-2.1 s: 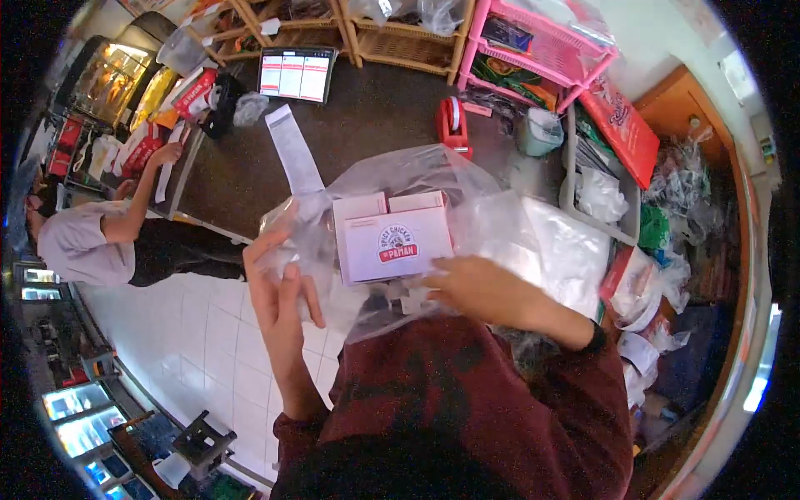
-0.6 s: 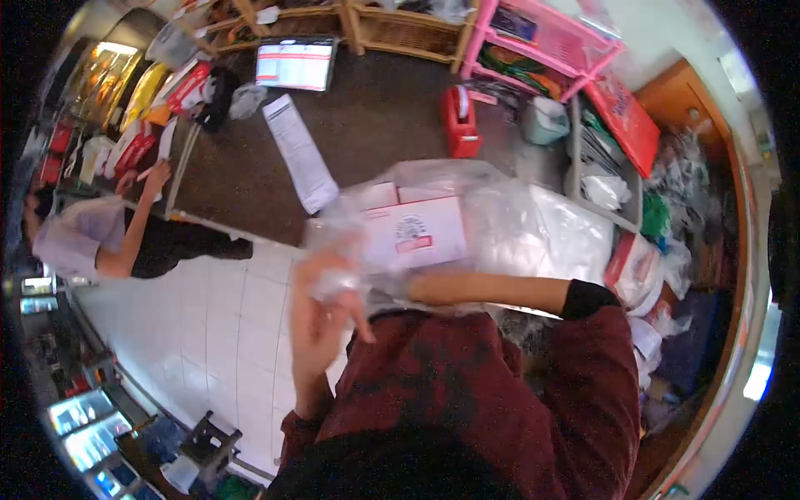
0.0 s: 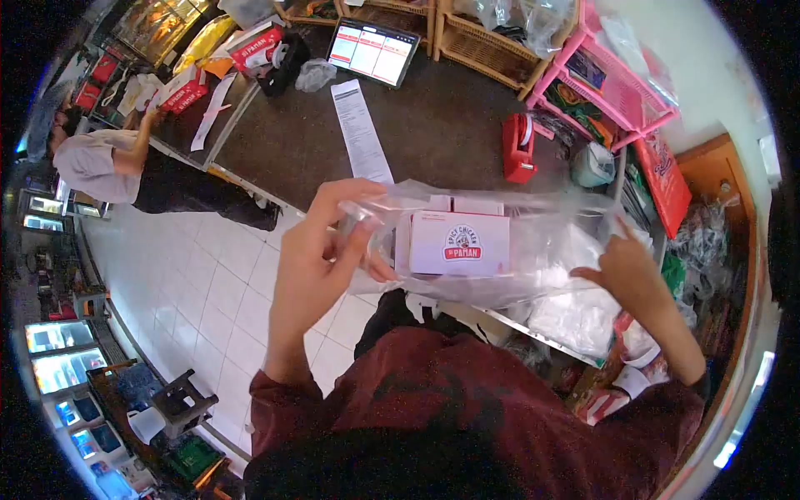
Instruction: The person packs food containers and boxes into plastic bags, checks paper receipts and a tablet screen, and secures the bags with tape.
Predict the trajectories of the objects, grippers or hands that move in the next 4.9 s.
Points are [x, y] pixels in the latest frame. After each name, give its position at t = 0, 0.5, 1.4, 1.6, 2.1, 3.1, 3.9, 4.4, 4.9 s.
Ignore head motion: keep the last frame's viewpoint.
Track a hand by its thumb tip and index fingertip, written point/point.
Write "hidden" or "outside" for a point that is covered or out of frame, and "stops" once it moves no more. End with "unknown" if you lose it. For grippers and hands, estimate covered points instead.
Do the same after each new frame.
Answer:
clear plastic bag of red and white food boxes: [458, 244] [459, 223] [453, 226] [443, 217] [414, 197] [419, 216] [404, 190] [405, 198] [388, 215]
left hand: [360, 226]/[358, 180] [371, 269]/[319, 154] [462, 258]/[478, 249] [452, 280]/[470, 277] [350, 239]/[358, 227] [426, 208]/[434, 184] [431, 209]/[433, 200] [435, 213]/[441, 204] [434, 243]/[445, 229]
right hand: [583, 282]/[605, 267] [558, 287]/[587, 201] [494, 267]/[496, 232] [435, 253]/[415, 221] [407, 241]/[398, 217] [442, 211]/[449, 186] [392, 81]/[387, 75] [389, 59]/[390, 53] [321, 48]/[311, 32]

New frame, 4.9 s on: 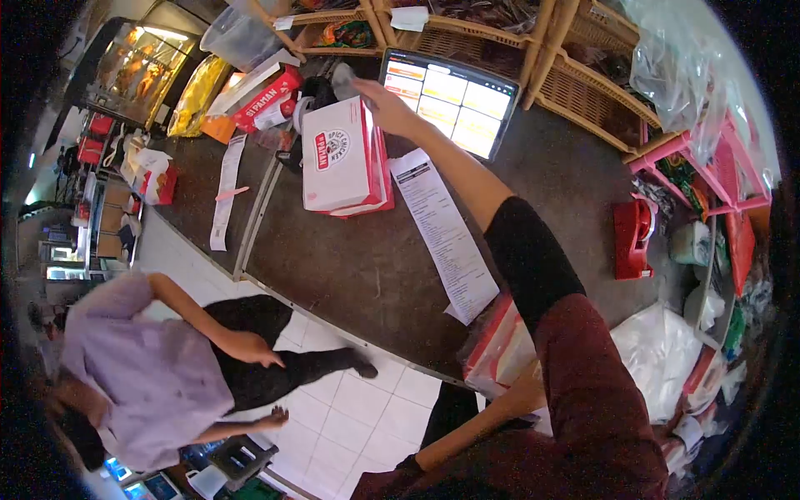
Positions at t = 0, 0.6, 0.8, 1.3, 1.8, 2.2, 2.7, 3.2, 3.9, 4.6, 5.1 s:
clear plastic bag of red and white food boxes: [500, 352] [515, 347] [518, 347] [510, 349] [514, 348] [531, 353] [536, 353] [536, 354] [535, 354] [534, 358] [532, 364]
right hand: [370, 108]/[350, 83] [436, 132]/[433, 118] [433, 133]/[430, 117] [432, 125]/[435, 107] [420, 156]/[416, 142] [656, 195]/[660, 185] [695, 236]/[697, 236] [692, 238]/[695, 241] [693, 241]/[695, 242] [692, 250]/[693, 248] [720, 248]/[726, 247]

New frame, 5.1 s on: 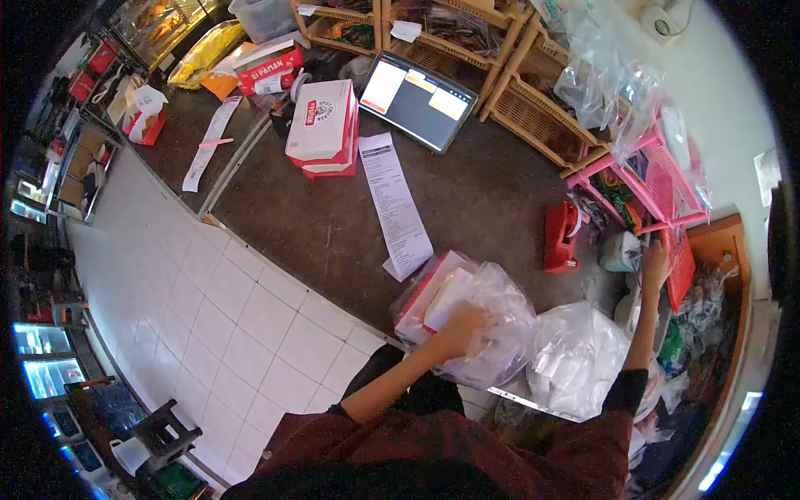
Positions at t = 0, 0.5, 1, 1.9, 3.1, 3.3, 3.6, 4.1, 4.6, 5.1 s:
clear plastic bag of red and white food boxes: [460, 316] [438, 330] [451, 324] [453, 331] [460, 314] [463, 319] [465, 321] [465, 311] stops
left hand: [490, 347]/[495, 325] [501, 362]/[513, 333] [511, 326]/[509, 321] [494, 340]/[494, 313] [483, 323]/[489, 315] [475, 329]/[480, 325] [484, 330]/[489, 320] [480, 336]/[490, 319] [482, 343]/[492, 328] [490, 347]/[497, 331]
right hand: [647, 246]/[653, 247] [470, 310]/[466, 307] [497, 350]/[496, 344] [510, 351]/[512, 348] [516, 349]/[517, 344] [516, 347]/[517, 342] [514, 349]/[515, 344] [511, 351]/[512, 346] [511, 349]/[511, 344] [517, 344]/[519, 341]

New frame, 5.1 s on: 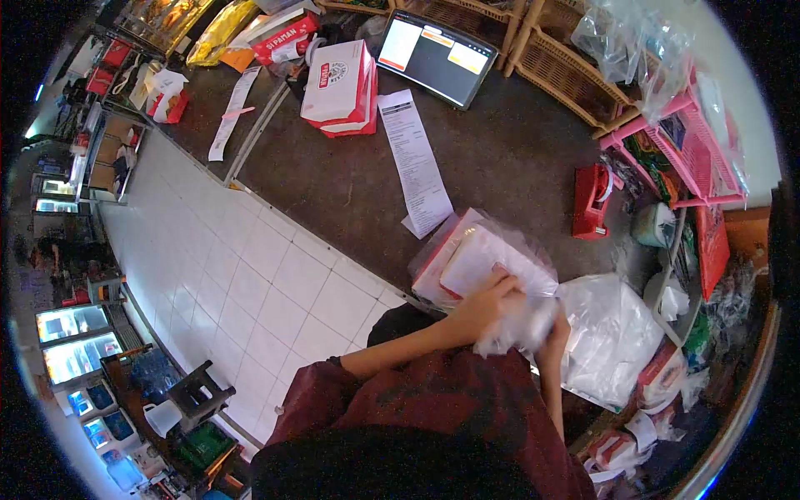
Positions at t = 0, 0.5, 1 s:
left hand: [504, 313]/[513, 297] [514, 299]/[524, 280] [394, 183]/[387, 175]
right hand: [533, 313]/[535, 310] [542, 305]/[547, 295] [611, 226]/[611, 221]

